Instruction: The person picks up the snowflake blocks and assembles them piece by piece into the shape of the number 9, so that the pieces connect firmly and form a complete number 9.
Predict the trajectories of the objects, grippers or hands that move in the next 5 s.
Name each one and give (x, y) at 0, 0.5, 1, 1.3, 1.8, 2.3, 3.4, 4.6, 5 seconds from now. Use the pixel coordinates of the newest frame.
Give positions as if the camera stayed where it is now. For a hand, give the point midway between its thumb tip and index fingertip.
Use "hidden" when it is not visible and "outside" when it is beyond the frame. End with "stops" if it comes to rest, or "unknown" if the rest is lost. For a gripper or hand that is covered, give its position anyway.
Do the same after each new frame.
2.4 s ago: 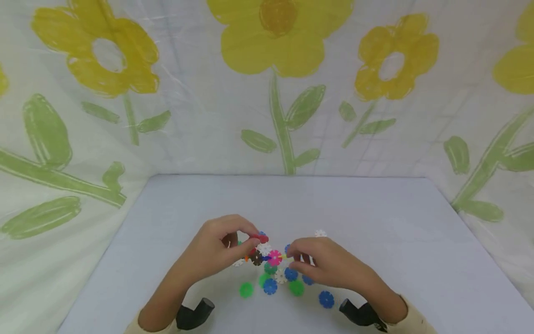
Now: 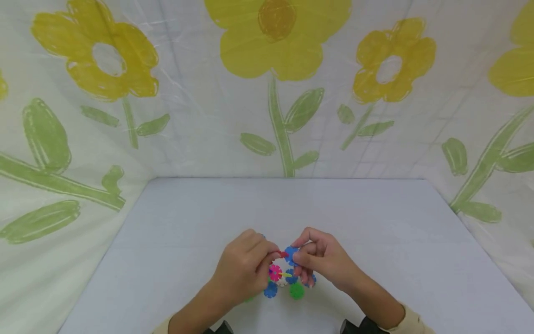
multicolored snowflake block chain: (271, 269) (267, 268) (271, 274) (278, 276) (257, 265) (253, 262) (257, 272) (264, 296) (263, 294)
blue snowflake block: (292, 255) (291, 254) (288, 259) (283, 258) (257, 241) (253, 237) (265, 245) (278, 272) (277, 264)
blue snowflake block: (270, 289) (270, 289) (270, 289) (270, 289) (270, 291) (275, 297) (287, 323) (289, 268) (289, 257)
left hand: (275, 253) (276, 256) (287, 266) (283, 263) (256, 245) (251, 239) (263, 249) (276, 278) (278, 269)
right hand: (291, 254) (290, 252) (292, 257) (300, 237) (268, 297) (269, 299) (281, 319) (289, 268) (288, 262)

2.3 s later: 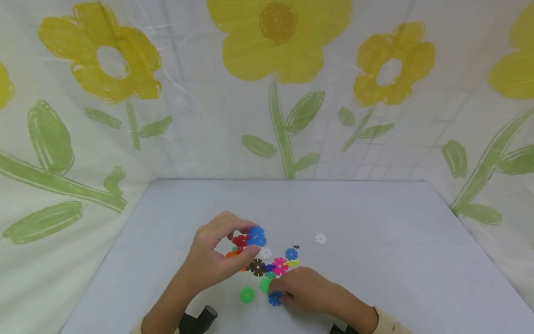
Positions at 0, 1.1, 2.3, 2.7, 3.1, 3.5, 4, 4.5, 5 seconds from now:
multicolored snowflake block chain: (255, 263) (259, 273) (266, 296) (265, 294) (266, 289) (265, 279) (264, 276) stops
blue snowflake block: (256, 237) (267, 245) (280, 271) (278, 264) (273, 264) hidden hidden hidden hidden
blue snowflake block: (276, 298) (289, 323) (291, 267) (291, 256) (289, 258) (279, 254) (272, 247) stops
blue snowflake block: (311, 280) (311, 280) (311, 280) (311, 280) (311, 280) (311, 280) (311, 280) (309, 281) (320, 305)
left hand: (253, 240) (265, 250) (277, 279) (280, 270) (282, 265) (271, 254) (264, 247) stops
right hand: (271, 300) (282, 320) (291, 268) (290, 262) (287, 261) (292, 253) (310, 280) (310, 281) (307, 291)

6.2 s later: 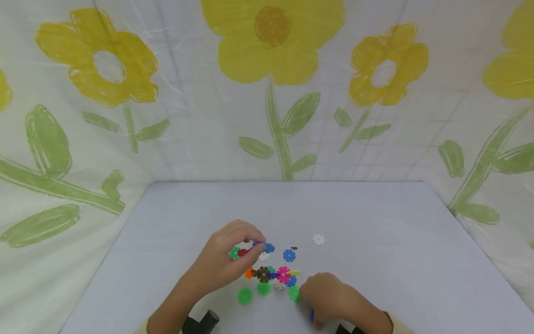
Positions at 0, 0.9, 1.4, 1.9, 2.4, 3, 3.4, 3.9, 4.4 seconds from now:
multicolored snowflake block chain: (261, 273) (266, 274) (266, 275) (267, 270) (265, 278) (257, 259) (256, 262) (260, 261) (264, 267)
blue snowflake block: (267, 248) (280, 258) (282, 258) hidden hidden hidden hidden hidden hidden
blue snowflake block: (313, 315) (291, 265) (293, 265) (289, 266) (278, 258) (272, 252) (270, 252) (276, 252) (282, 260)
blue snowflake block: (290, 280) (290, 280) (290, 280) (290, 280) (290, 280) (291, 278) (293, 259) stops
left hand: (260, 249) (276, 260) (280, 262) (285, 269) (279, 263) (273, 258) (270, 257) (275, 257) (280, 265)
right hand: (310, 321) (290, 262) (291, 262) (289, 261) (289, 250) (288, 279) (292, 265) (290, 258) (290, 264)

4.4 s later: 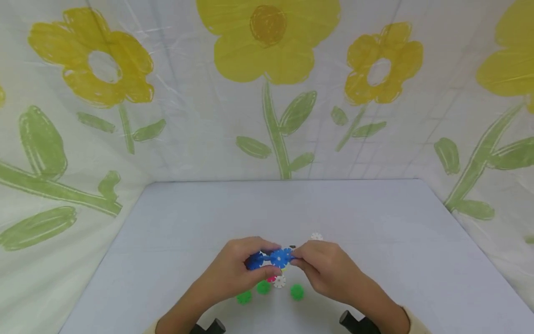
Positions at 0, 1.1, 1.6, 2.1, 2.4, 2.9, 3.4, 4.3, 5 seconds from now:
multicolored snowflake block chain: (262, 266) (257, 259) (253, 268) (253, 268) (254, 272) (264, 277) (268, 276) (268, 277) (257, 286)
blue snowflake block: (279, 259) (261, 253) hidden hidden hidden hidden hidden hidden hidden
blue snowflake block: (291, 255) (272, 250) (263, 244) (262, 243) (263, 245) (277, 258) (276, 263) hidden hidden
blue snowflake block: (287, 253) (287, 253) (290, 257) (292, 249) (294, 243) (289, 265) (287, 269) (279, 273) (264, 266)
left hand: (278, 263) (266, 257) (259, 247) (258, 245) (258, 248) (269, 260) (271, 264) (277, 279) (262, 270)
right hand: (288, 262) (280, 255) (288, 259) (290, 268) (293, 251) (291, 269) (289, 273) (284, 274) (256, 243)

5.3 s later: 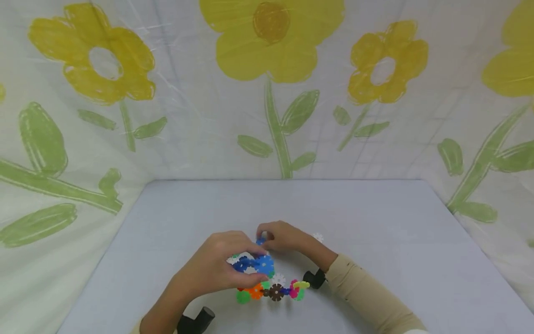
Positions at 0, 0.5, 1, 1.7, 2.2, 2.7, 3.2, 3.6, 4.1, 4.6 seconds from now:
multicolored snowflake block chain: (258, 286) (255, 282) (253, 274) (252, 272) (257, 272) (249, 260) (245, 257) (251, 268) (264, 271) (263, 280)
blue snowflake block: (264, 265) (262, 258) (258, 248) (259, 251) (260, 253) (240, 238) hidden hidden hidden hidden
blue snowflake block: (261, 241) (268, 242) (275, 241) (274, 247) (272, 251) (254, 236) (249, 236) (251, 239) (266, 247) (269, 254)
white snowflake block: (318, 238) (318, 238) (318, 238) (318, 238) (318, 238) (318, 235) (318, 233) (315, 230) (285, 245) (283, 257)
left hand: (263, 270) (260, 263) (256, 251) (257, 256) (260, 261) (247, 244) (245, 241) (246, 241) (259, 251) (264, 256)
right hand: (257, 245) (264, 246) (270, 250) (268, 257) (266, 260) (294, 227) (313, 238) (310, 232) (282, 241) (279, 254)

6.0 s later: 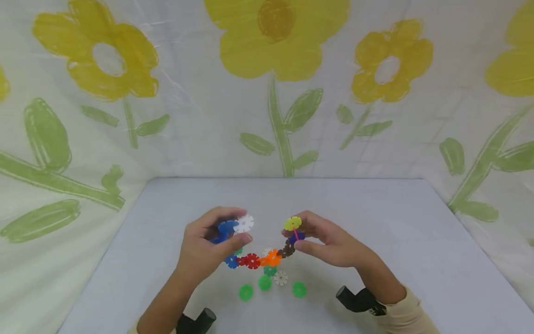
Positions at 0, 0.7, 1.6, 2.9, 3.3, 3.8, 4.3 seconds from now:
multicolored snowflake block chain: (259, 258) (266, 260) (266, 259) (266, 214) (260, 218) (245, 206) (248, 207)
blue snowflake block: (232, 225) (248, 229) (247, 225) (276, 208) (265, 217) hidden hidden
white snowflake block: (244, 225) (260, 231) (258, 227) (280, 220) (268, 229) (251, 218) (255, 224)
left hand: (245, 227) (257, 232) (256, 228) (270, 235) (262, 231) (243, 222) (249, 227)
right hand: (289, 238) (281, 233) (277, 233) (284, 233) (269, 243) (262, 280) (262, 286)

